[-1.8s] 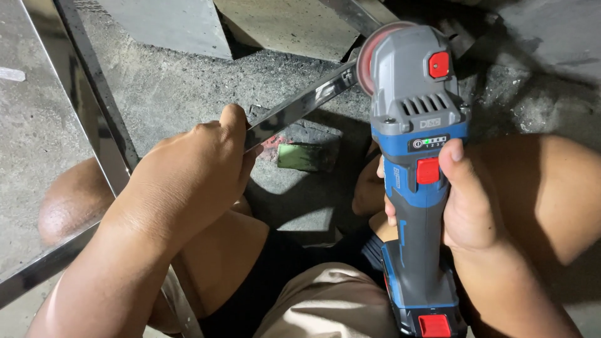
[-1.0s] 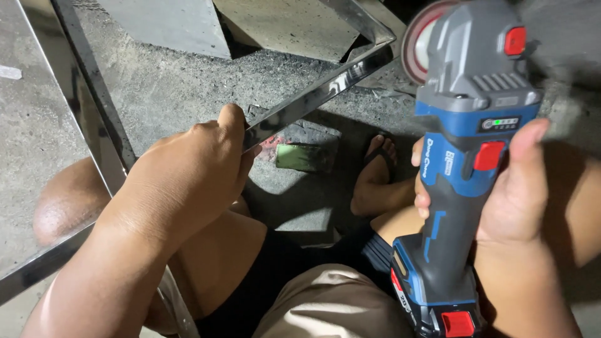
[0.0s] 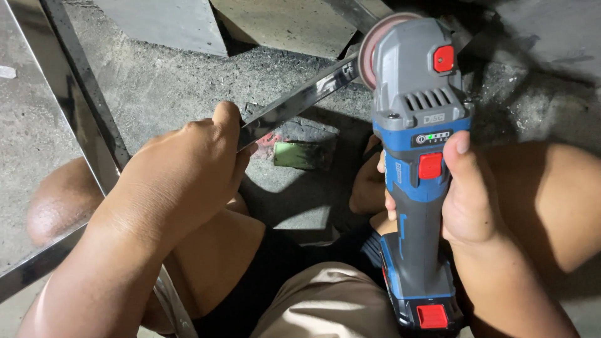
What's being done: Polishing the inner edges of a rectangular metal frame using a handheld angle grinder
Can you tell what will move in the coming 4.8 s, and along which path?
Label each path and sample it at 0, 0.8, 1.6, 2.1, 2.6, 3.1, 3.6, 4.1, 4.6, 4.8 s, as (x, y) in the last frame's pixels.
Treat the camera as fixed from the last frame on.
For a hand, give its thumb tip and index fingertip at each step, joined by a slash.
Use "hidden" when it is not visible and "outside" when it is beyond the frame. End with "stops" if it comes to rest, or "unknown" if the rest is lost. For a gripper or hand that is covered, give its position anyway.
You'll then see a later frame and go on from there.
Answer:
blue and gray cordless angle grinder: (420, 176) (413, 177) (409, 179) (420, 171) (415, 173) (401, 184) (415, 171) (396, 183) (396, 183) (399, 180)
right hand: (462, 137)/(386, 149) (456, 139)/(379, 157) (450, 140)/(375, 162) (464, 132)/(388, 146) (458, 133)/(381, 157) (439, 148)/(365, 175) (456, 135)/(384, 152) (433, 146)/(361, 175) (434, 146)/(359, 177) (437, 140)/(364, 173)

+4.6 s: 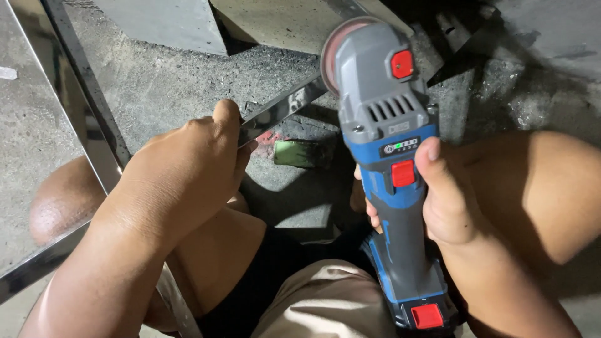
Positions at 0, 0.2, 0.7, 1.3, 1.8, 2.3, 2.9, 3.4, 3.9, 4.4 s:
blue and gray cordless angle grinder: (394, 181) (397, 178) (448, 157) (416, 165) (419, 161) (403, 166) (395, 173) (408, 162) (401, 168) (389, 179)
right hand: (433, 144)/(358, 175) (435, 138)/(363, 171) (509, 116)/(418, 115) (459, 126)/(385, 141) (465, 121)/(389, 138) (443, 129)/(371, 148) (433, 135)/(363, 158) (454, 122)/(378, 132) (442, 131)/(367, 153) (428, 144)/(357, 169)

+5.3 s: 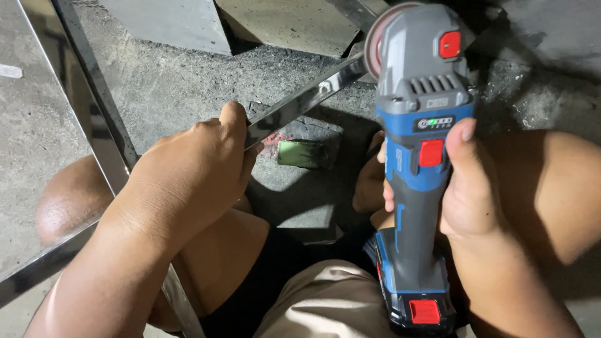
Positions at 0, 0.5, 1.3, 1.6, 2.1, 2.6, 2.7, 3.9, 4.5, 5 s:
blue and gray cordless angle grinder: (420, 164) (422, 159) (450, 154) (451, 160) (433, 160) (412, 178) (418, 172) (401, 181) stops
right hand: (467, 126)/(389, 143) (469, 118)/(389, 133) (516, 113)/(422, 110) (512, 123)/(423, 122) (483, 122)/(403, 134) (454, 141)/(377, 165) (459, 136)/(384, 152) (441, 147)/(367, 176) (446, 141)/(375, 165) (443, 141)/(371, 165)

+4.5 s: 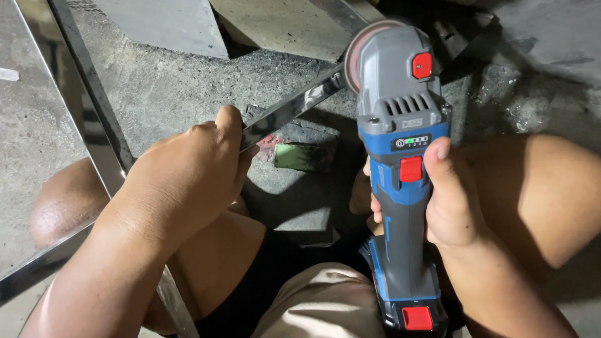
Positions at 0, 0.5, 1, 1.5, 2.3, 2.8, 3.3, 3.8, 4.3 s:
blue and gray cordless angle grinder: (402, 178) (399, 179) (393, 185) (424, 166) (426, 177) (461, 196) (463, 190) (427, 178) (404, 180)
right hand: (440, 143)/(370, 167) (437, 143)/(366, 167) (431, 148)/(357, 175) (475, 127)/(391, 140) (490, 145)/(389, 146) (529, 206)/(427, 160) (517, 215)/(424, 161) (457, 184)/(391, 191) (427, 185)/(371, 192)

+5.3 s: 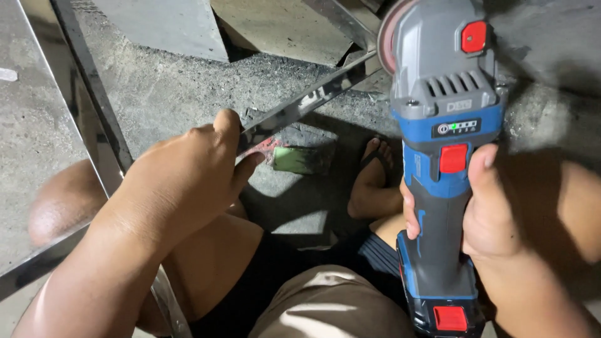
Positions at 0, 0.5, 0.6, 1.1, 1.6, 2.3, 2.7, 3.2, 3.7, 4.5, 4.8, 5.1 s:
blue and gray cordless angle grinder: (441, 166) (424, 174) (423, 175) (419, 173) (407, 181) (404, 182) (415, 171) (407, 175) (395, 182) (400, 182) (412, 173) (397, 183)
right hand: (490, 154)/(406, 180) (461, 156)/(398, 188) (461, 156)/(396, 188) (457, 151)/(391, 183) (443, 163)/(379, 193) (441, 164)/(378, 195) (450, 150)/(388, 184) (441, 153)/(378, 183) (430, 162)/(370, 200) (432, 163)/(373, 192) (445, 155)/(383, 185) (433, 165)/(370, 194)

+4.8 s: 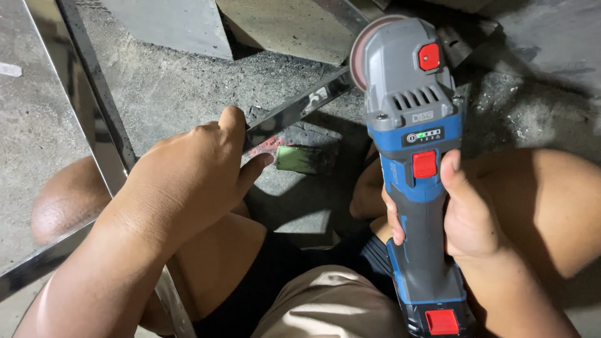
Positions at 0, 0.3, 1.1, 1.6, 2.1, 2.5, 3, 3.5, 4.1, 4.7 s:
blue and gray cordless angle grinder: (417, 175) (402, 185) (405, 187) (420, 181) (422, 182) (410, 192) (432, 178) (437, 181) (482, 169) (428, 180)
right hand: (452, 156)/(388, 186) (440, 166)/(374, 195) (442, 170)/(376, 201) (455, 163)/(391, 190) (458, 163)/(391, 185) (446, 175)/(381, 202) (471, 157)/(400, 185) (489, 179)/(396, 185) (546, 162)/(433, 167) (467, 165)/(397, 176)

